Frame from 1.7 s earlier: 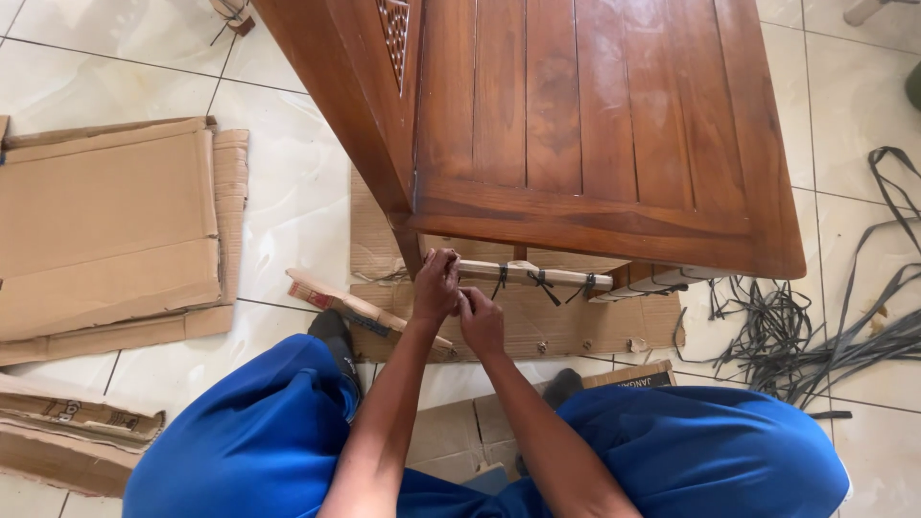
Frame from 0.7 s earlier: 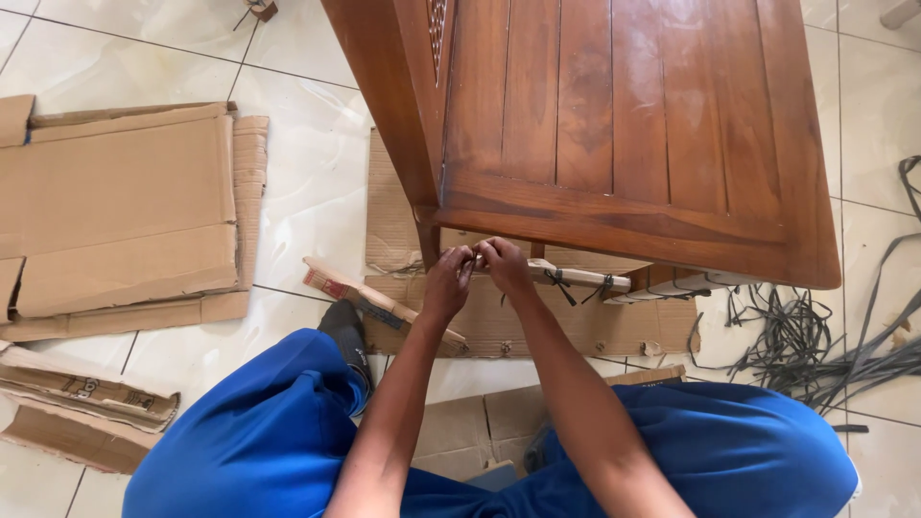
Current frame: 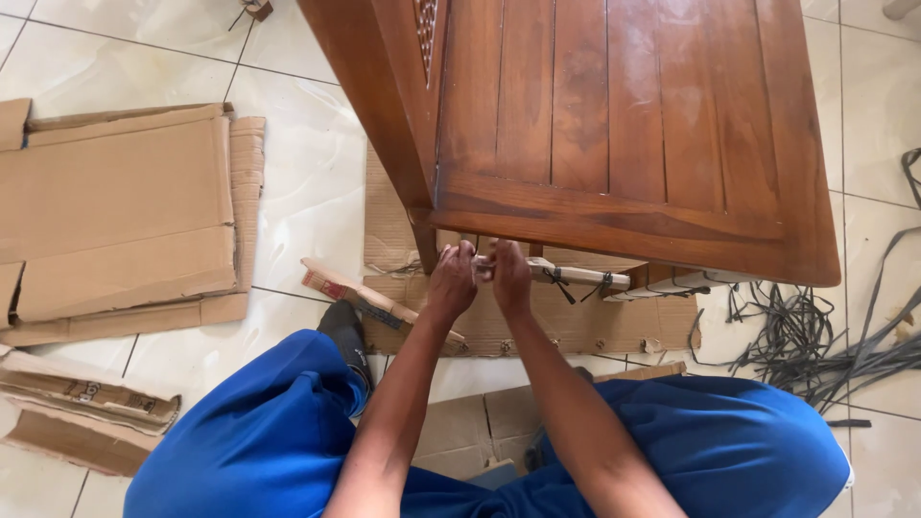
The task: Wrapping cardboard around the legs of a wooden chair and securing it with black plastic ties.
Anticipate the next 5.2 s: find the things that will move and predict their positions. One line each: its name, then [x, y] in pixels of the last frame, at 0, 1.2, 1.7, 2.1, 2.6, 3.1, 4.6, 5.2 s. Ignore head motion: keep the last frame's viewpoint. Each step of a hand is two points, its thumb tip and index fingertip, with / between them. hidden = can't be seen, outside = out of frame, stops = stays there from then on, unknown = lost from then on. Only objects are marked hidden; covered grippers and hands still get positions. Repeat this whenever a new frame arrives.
left hand: [474, 259]/[471, 258] [478, 253]/[475, 252] [474, 256]/[474, 254] [478, 264]/[481, 260] [475, 269]/[478, 266] [475, 267]/[478, 262] [455, 242]/[459, 246] [463, 247]/[465, 252]
right hand: [501, 236]/[486, 250] [469, 289]/[468, 292] [479, 290]/[474, 278] [475, 281]/[477, 282] [483, 264]/[483, 267] [480, 266]/[480, 264] [477, 290]/[474, 279] [480, 274]/[477, 261]

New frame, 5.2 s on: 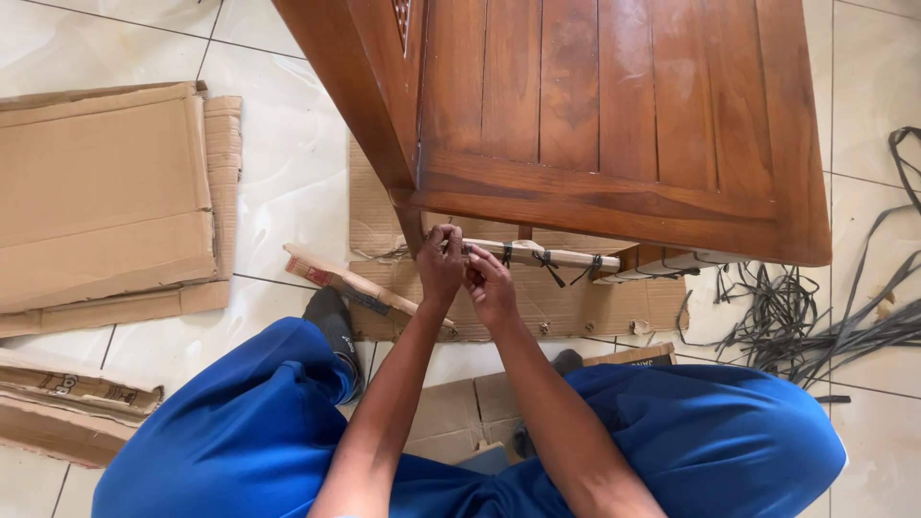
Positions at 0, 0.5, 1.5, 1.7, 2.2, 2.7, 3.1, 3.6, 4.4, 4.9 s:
right hand: [473, 258]/[470, 246] [464, 243]/[464, 240] [468, 243]/[467, 238] [469, 246]/[466, 235] [467, 244]/[466, 240] [466, 252]/[464, 246] [468, 247]/[465, 242] [466, 247]/[465, 242] [466, 265]/[465, 262] [464, 278]/[464, 276]

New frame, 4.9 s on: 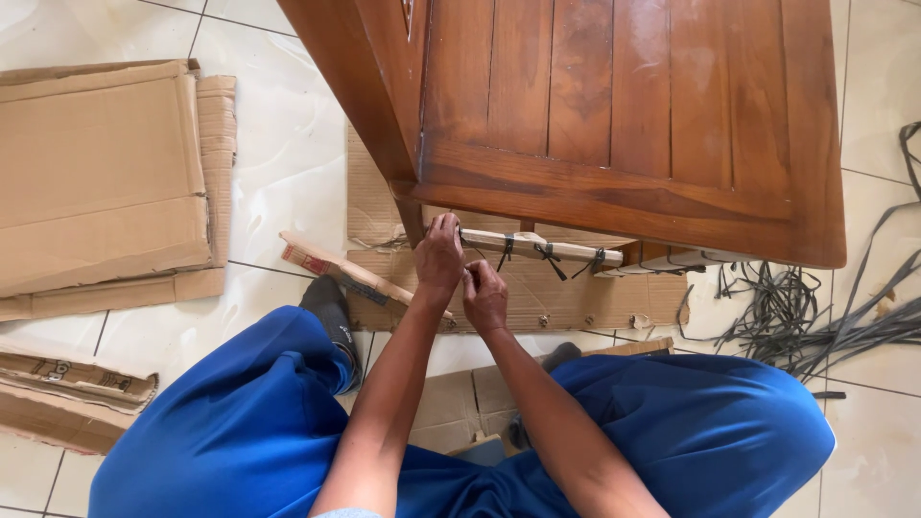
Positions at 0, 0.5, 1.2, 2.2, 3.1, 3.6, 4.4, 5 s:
wooden chair: [581, 119] [581, 119] [581, 119] [581, 119] [581, 119] [597, 85] [593, 76] [565, 25]
folded cardboard strip: [361, 278] [368, 279] [381, 255] [368, 248] [407, 209] [415, 191] [416, 194] [382, 132]
left hand: [456, 230]/[457, 227] [454, 236]/[464, 214] [432, 269]/[431, 261] [404, 251]/[382, 224] [426, 214]/[385, 170] [449, 201]/[400, 150] [442, 195]/[433, 165] [401, 124]/[391, 93]
right hand: [464, 272]/[465, 270] [447, 319]/[443, 309] [465, 279]/[467, 278] [445, 246]/[441, 237] [472, 214]/[462, 191] [498, 214]/[489, 200] [688, 112]/[672, 142] [590, 40]/[590, 75]

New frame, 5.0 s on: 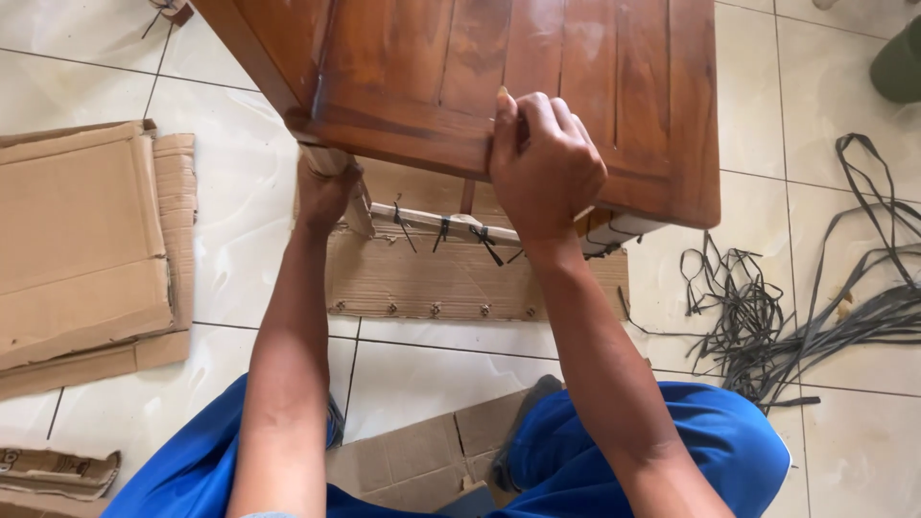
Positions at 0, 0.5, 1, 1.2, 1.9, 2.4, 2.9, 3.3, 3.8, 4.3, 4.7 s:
wooden chair: [482, 86] [535, 65] [572, 79] [544, 86] [535, 99] [540, 105] [518, 98] stops
folded cardboard strip: [340, 180] [393, 164] [455, 201] [472, 227] [497, 270] [491, 276] [495, 292] [506, 277] stops
tangled pile of short black ties: [737, 309] [737, 309] [737, 309] [737, 309] [737, 309] [737, 309] [737, 309] [737, 309] [737, 309] [737, 309] [760, 246]
left hand: [357, 172]/[345, 144] [414, 156]/[400, 121] [475, 198]/[447, 169] [493, 222]/[464, 206] [530, 266]/[495, 244] [533, 280]/[478, 235] [525, 318]/[466, 270] [536, 352]/[532, 349] [564, 356]/[565, 335] [557, 384]/[555, 323] [549, 389]/[552, 322]
right hand: [510, 96]/[516, 127] [617, 33]/[611, 81] [695, 40]/[668, 92] [714, 44]/[682, 93] [750, 81]/[713, 101] [614, 253]/[626, 222] [534, 295]/[543, 279] [552, 321]/[564, 315] [595, 326]/[608, 326] [697, 289]/[735, 295] [747, 251]/[796, 261]

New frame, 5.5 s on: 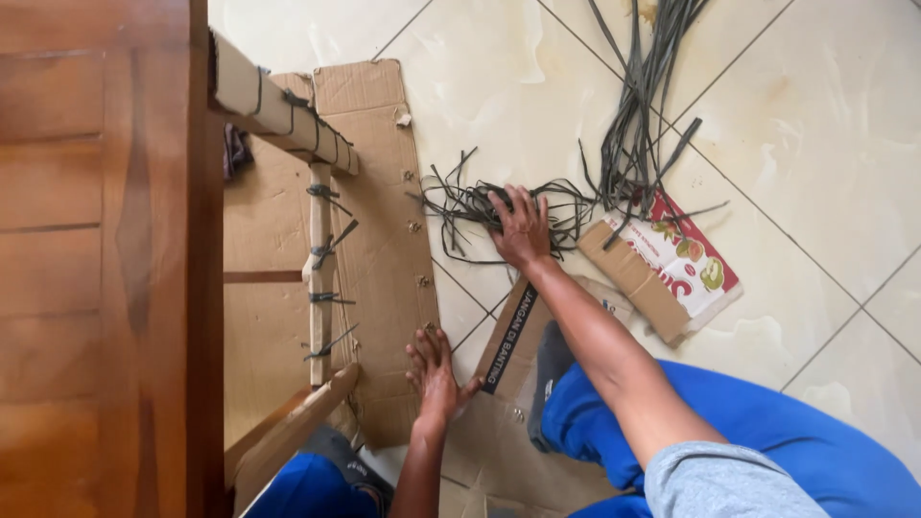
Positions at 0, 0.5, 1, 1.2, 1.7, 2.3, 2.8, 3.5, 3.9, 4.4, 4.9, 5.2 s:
black plastic tie: hidden hidden [585, 181] [585, 181] [585, 181] [585, 181] [585, 181] [592, 171] [567, 202] [423, 337] [478, 326] [475, 335]
left hand: [481, 381]/[438, 332] [482, 376]/[445, 335] [482, 384]/[442, 341] [482, 382]/[440, 340] [478, 363]/[450, 335] [456, 356]/[443, 342] [488, 372]/[462, 343] [496, 368]/[466, 334] [495, 367]/[462, 334] [443, 338]/[439, 321] [446, 344]/[437, 333] [458, 361]/[448, 349]
right hand: [491, 229]/[490, 190] [514, 233]/[523, 219] [609, 237]/[613, 223] [601, 237]/[599, 227] [518, 279]/[530, 265] [636, 272]/[636, 269] [617, 273]/[629, 260] [593, 210]/[592, 187] [560, 213]/[558, 212] [445, 318]/[434, 301] [542, 342]/[540, 322] [509, 281]/[508, 273]

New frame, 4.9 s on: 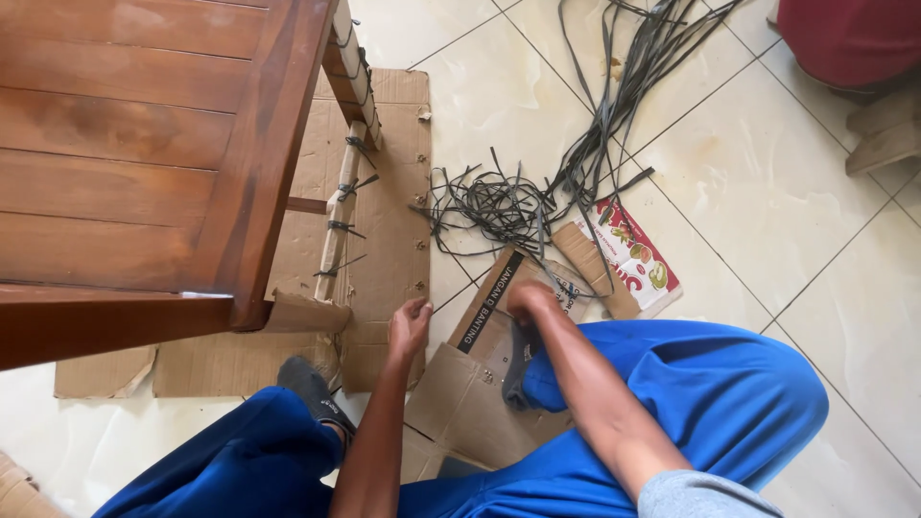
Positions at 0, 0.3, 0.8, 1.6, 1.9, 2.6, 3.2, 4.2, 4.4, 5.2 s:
folded cardboard strip: [308, 315] [308, 315] [308, 315] [308, 315] [308, 315] [274, 372] [275, 349] [266, 363] [267, 360] [258, 354]
black plastic tie: [468, 285] [467, 283] [451, 266] [368, 329] [341, 353] [249, 390] [197, 443] [188, 427] [185, 424] [145, 477]
left hand: [434, 305]/[426, 300] [442, 323]/[434, 316] [437, 303]/[436, 295] [392, 304]/[393, 295] [367, 309]/[370, 296] [272, 377]/[223, 396] [285, 347]/[228, 342] [195, 361]/[224, 353] [200, 353]/[208, 351] [211, 397]/[209, 392]
right hand: [518, 327]/[519, 312] [500, 253]/[499, 250] [461, 255]/[464, 251] [394, 322]/[393, 306] [380, 318]/[383, 317] [288, 325]/[298, 328] [232, 416]/[239, 370] [240, 389]/[234, 355] [237, 390]/[231, 356] [229, 388]/[237, 356]

